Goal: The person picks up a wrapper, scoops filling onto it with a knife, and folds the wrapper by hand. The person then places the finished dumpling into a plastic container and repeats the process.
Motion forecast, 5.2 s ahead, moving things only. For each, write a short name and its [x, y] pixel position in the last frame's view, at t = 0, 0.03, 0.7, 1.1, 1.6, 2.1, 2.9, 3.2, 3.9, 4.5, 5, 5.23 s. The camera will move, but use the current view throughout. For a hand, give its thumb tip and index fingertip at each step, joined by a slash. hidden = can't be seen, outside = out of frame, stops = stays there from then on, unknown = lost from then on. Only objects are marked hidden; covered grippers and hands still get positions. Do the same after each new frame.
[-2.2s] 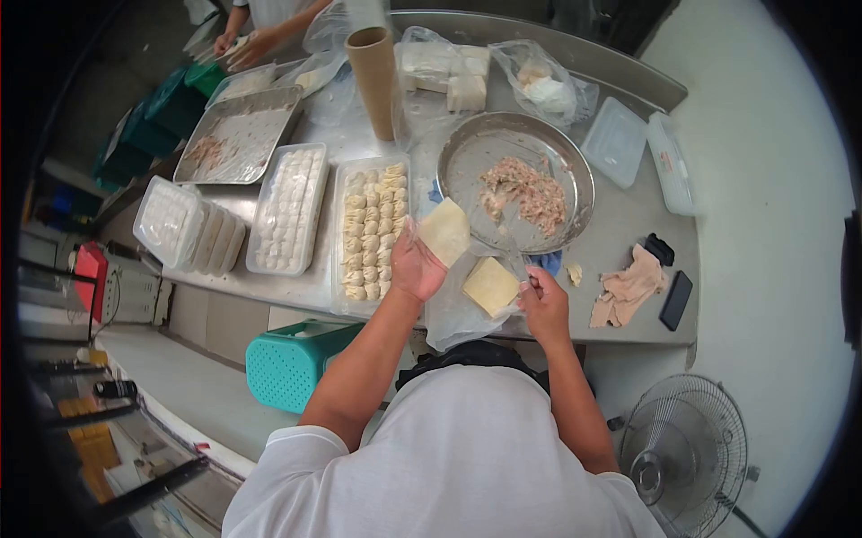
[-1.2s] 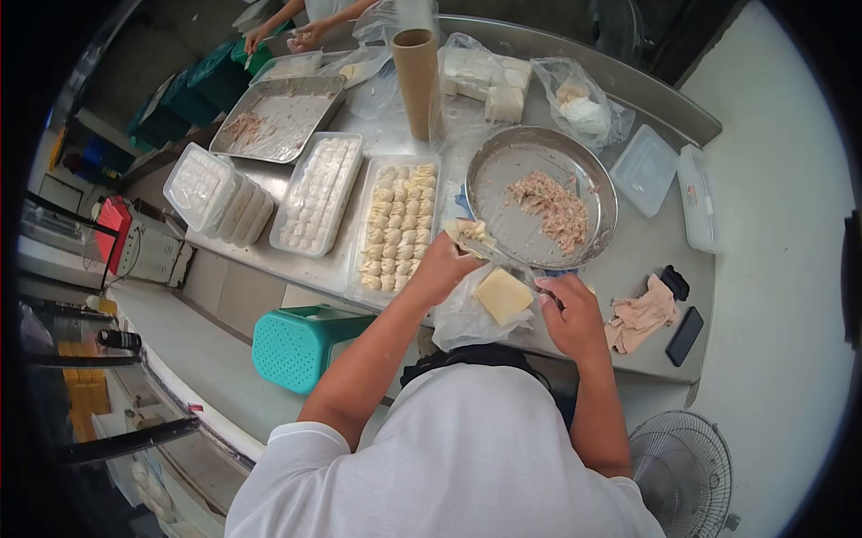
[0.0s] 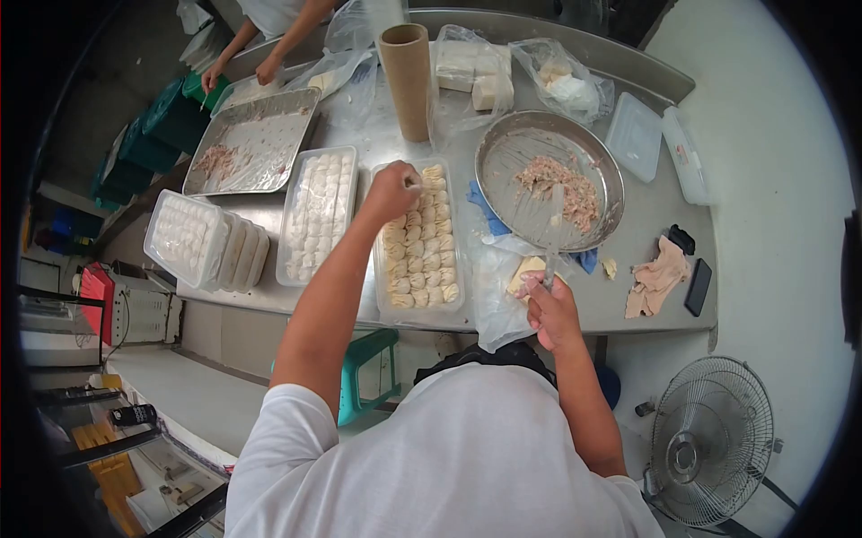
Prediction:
metal table knife: [554, 235] [557, 237] [565, 194] [550, 233] [572, 237] [552, 263] [561, 240] [575, 218] [584, 255] [603, 204] [554, 232] [566, 239]
dumpling wrapper / dumpling: hidden hidden [549, 281] [548, 277] [504, 235] [514, 234] [490, 244] [535, 261] [414, 168] hidden hidden hidden
left hand: [419, 182]/[417, 176] [418, 184]/[417, 176] [532, 303]/[544, 287] [538, 305]/[546, 295] [489, 221]/[501, 211] [504, 217]/[517, 209] [512, 238]/[506, 242] [545, 255]/[537, 239] [416, 173]/[417, 161] [511, 263]/[527, 247] [541, 309]/[544, 303] [536, 287]/[538, 278]
right hand: [531, 274]/[526, 273] [534, 276]/[529, 274] [589, 216]/[583, 204] [582, 233]/[574, 230] [604, 259]/[597, 248] [579, 292]/[573, 275] [585, 268]/[584, 263] [550, 264]/[541, 258] [563, 287]/[558, 287] [596, 234]/[593, 223] [591, 234]/[582, 232] [596, 243]/[587, 235]

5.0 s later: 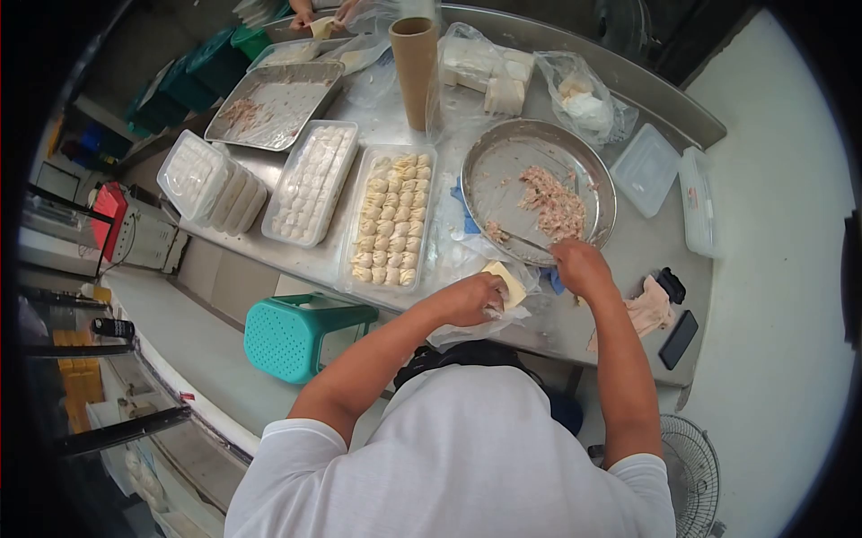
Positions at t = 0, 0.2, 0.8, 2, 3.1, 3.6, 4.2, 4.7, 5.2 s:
metal table knife: [525, 242] [535, 251] [529, 251] [516, 250] [525, 242] [517, 254] [586, 218] [537, 233] [526, 246]
dumpling wrapper / dumpling: [506, 284] [496, 285] [490, 223] [469, 215] [466, 261] [386, 165] hidden hidden hidden
dumpling wrapper / dumpling: hidden hidden hidden hidden hidden hidden [497, 290] [494, 285] [445, 241]
left hand: [493, 315]/[497, 310] [492, 292]/[497, 283] [476, 211]/[503, 204] [450, 200]/[474, 197] [472, 260]/[484, 243] [387, 165]/[395, 157] [467, 276]/[482, 269] [488, 271]/[491, 267] [433, 223]/[444, 219]
right hand: [563, 253]/[556, 249] [566, 262]/[559, 253] [562, 279]/[557, 261] [549, 275]/[543, 258] [485, 252]/[490, 250] [485, 278]/[487, 277] [580, 250]/[582, 236] [575, 247]/[568, 243] [566, 256]/[564, 256]

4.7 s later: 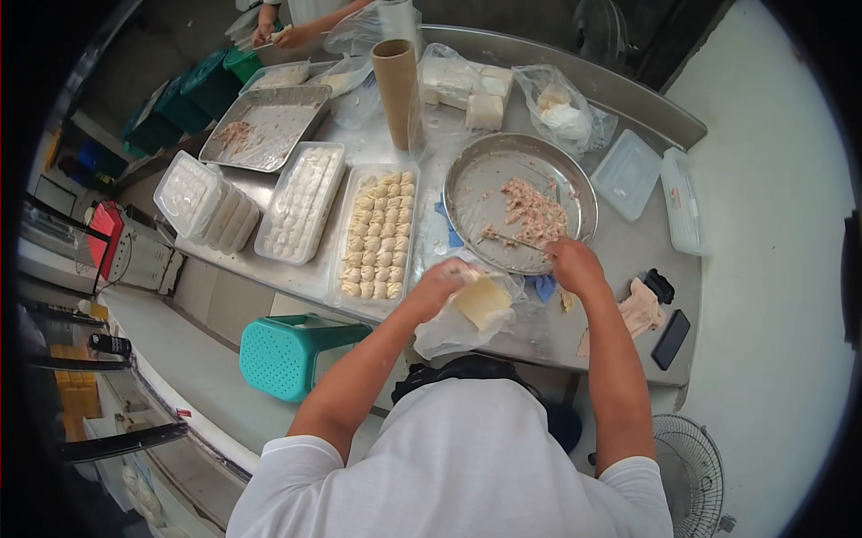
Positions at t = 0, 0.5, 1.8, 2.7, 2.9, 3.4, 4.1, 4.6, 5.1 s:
metal table knife: [519, 242] [509, 255] [500, 260] [459, 263] [463, 255] [499, 275] [501, 246] [515, 277] [548, 247]
dumpling wrapper / dumpling: [478, 295] [429, 254] [440, 255] [419, 230] [413, 220] [432, 257] [450, 277] [378, 177] hidden
left hand: [472, 281]/[475, 277] [417, 236]/[428, 233] [420, 238]/[437, 232] [395, 209]/[423, 206] [389, 205]/[413, 200] [442, 259]/[437, 251] [453, 278]/[464, 263] [372, 180]/[382, 166] [374, 180]/[385, 169]
right hand: [557, 254]/[551, 250] [549, 262]/[547, 263] [542, 273]/[536, 268] [493, 289]/[487, 274] [496, 291]/[492, 274] [529, 299]/[526, 287] [479, 266]/[477, 264] [492, 301]/[491, 303] [547, 271]/[550, 261]

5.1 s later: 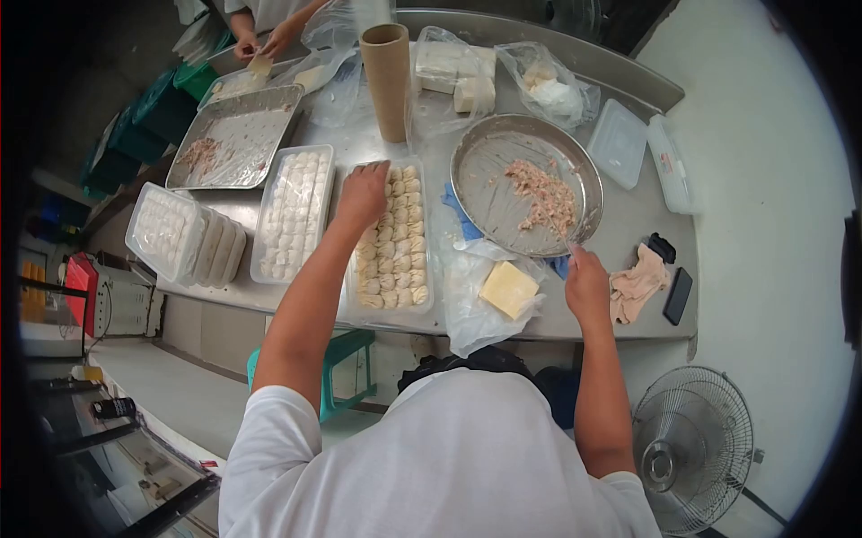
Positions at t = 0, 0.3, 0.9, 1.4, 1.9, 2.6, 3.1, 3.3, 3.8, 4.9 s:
metal table knife: [571, 229] [543, 196] [546, 234] [517, 261] [509, 264] [525, 250] [536, 242] [524, 239] [545, 251] [541, 241]
dumpling wrapper / dumpling: [509, 289] [509, 289] [491, 272] [468, 239] [459, 229] [465, 256] [492, 278] [395, 224] [366, 183] hidden
dumpling wrapper / dumpling: hidden hidden hidden hidden hidden hidden hidden hidden [508, 289] [480, 259]
left hand: [376, 180]/[385, 167] [507, 302]/[516, 292] [496, 271]/[495, 266] [455, 222]/[477, 212] [438, 217]/[455, 213] [493, 248]/[489, 257] [499, 282]/[507, 263] [403, 225]/[406, 216] [358, 195]/[371, 183] [471, 250]/[477, 242]
right hand: [574, 253]/[573, 242] [570, 220]/[564, 212] [574, 252]/[567, 247] [547, 285]/[541, 273] [542, 293]/[536, 278] [533, 295]/[536, 291] [514, 270]/[515, 266] [507, 278]/[504, 273] [541, 288]/[536, 284] [571, 249]/[564, 241]

